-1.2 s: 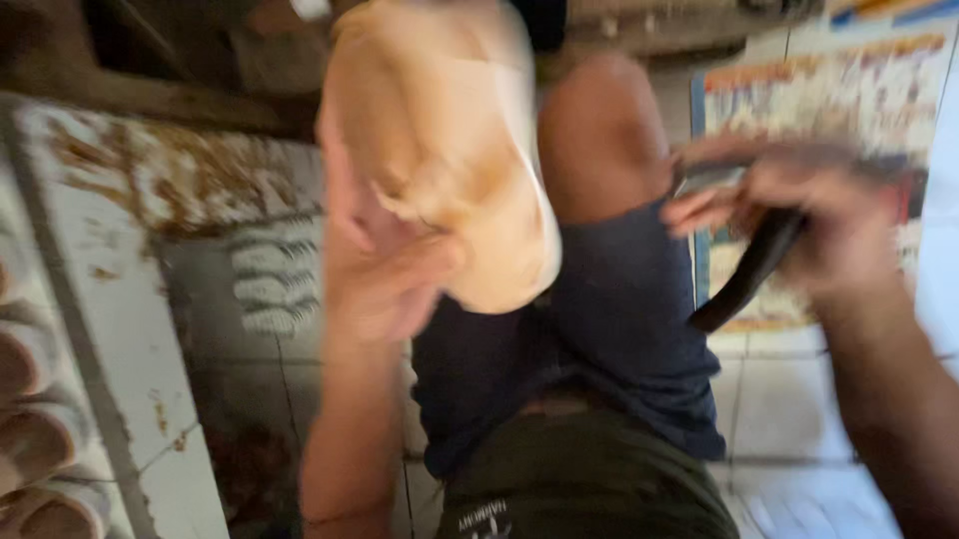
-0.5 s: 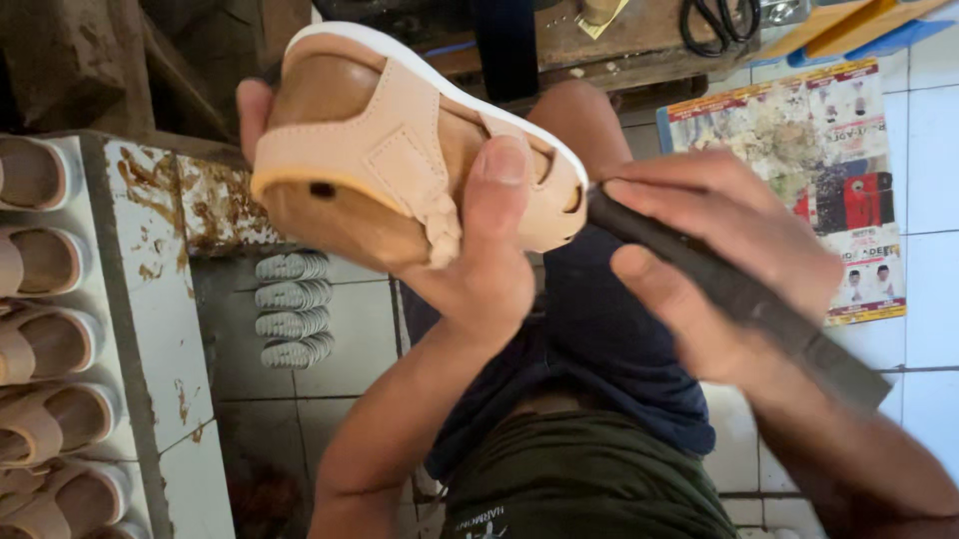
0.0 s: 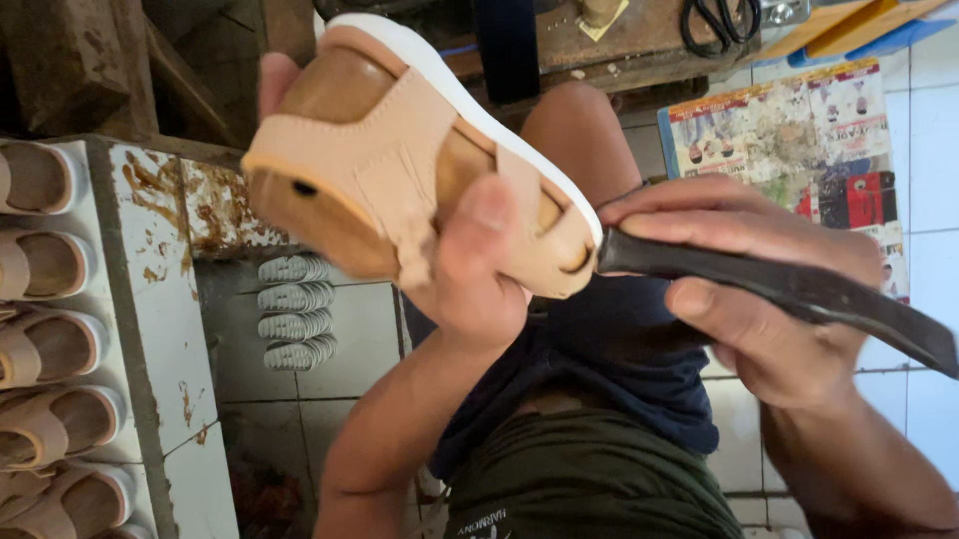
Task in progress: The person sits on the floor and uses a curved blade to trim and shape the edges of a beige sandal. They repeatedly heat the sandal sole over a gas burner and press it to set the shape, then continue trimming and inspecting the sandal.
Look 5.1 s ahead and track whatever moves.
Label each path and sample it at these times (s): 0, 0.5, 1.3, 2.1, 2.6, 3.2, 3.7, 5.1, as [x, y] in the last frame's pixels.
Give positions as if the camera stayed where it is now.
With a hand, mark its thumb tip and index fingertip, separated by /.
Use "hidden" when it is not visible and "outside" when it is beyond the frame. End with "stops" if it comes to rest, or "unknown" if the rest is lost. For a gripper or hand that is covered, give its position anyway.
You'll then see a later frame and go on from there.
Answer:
beige sandal with white sole on a shoe last: [420, 168] [433, 200] [506, 237] [509, 215] [511, 215] [515, 223] [514, 219] [592, 285]
black T-shaped hammer tool with curved blade: [779, 287] [781, 305] [716, 272] [666, 216] [663, 212] [660, 204] [669, 197] [701, 209]
left hand: [479, 191]/[347, 112] [536, 263]/[549, 247] [450, 215]/[483, 174] [501, 215]/[517, 176] [498, 213]/[518, 174] [497, 215]/[517, 176] [519, 232]/[525, 176] [621, 342]/[607, 233]
right hand: [678, 297]/[653, 237] [672, 311]/[639, 265] [660, 283]/[620, 258] [588, 245]/[568, 226] [582, 225]/[564, 203] [602, 204]/[576, 198] [586, 215]/[567, 195] [596, 357]/[601, 214]

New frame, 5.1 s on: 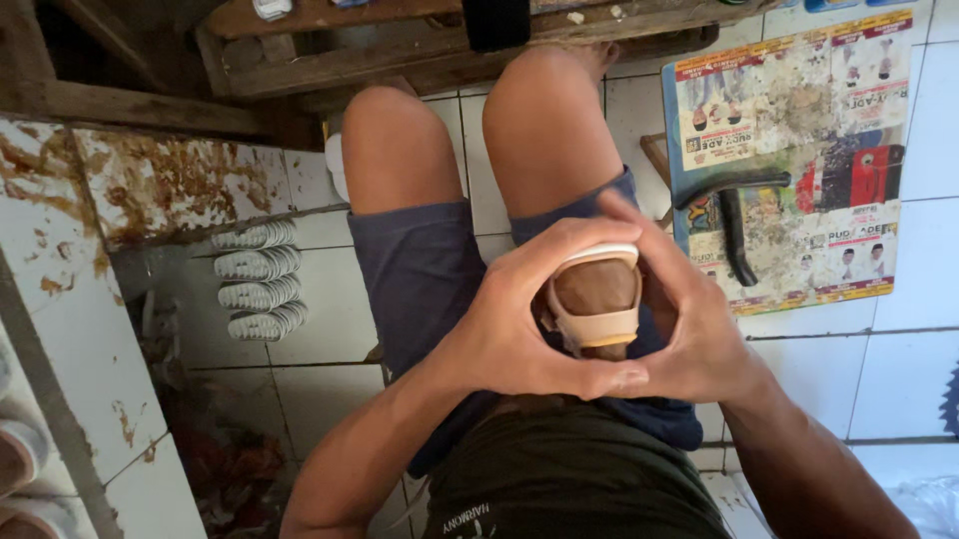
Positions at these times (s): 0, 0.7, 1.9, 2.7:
beige sandal with white sole on a shoe last: [595, 299] [577, 261] [527, 205] [468, 204]
left hand: [626, 370]/[617, 242] [459, 197]/[444, 78] [537, 256]/[538, 136] [437, 253]/[425, 157]
right hand: [596, 385]/[607, 208] [549, 341]/[594, 252] [547, 181]/[521, 103] [572, 261]/[517, 178]

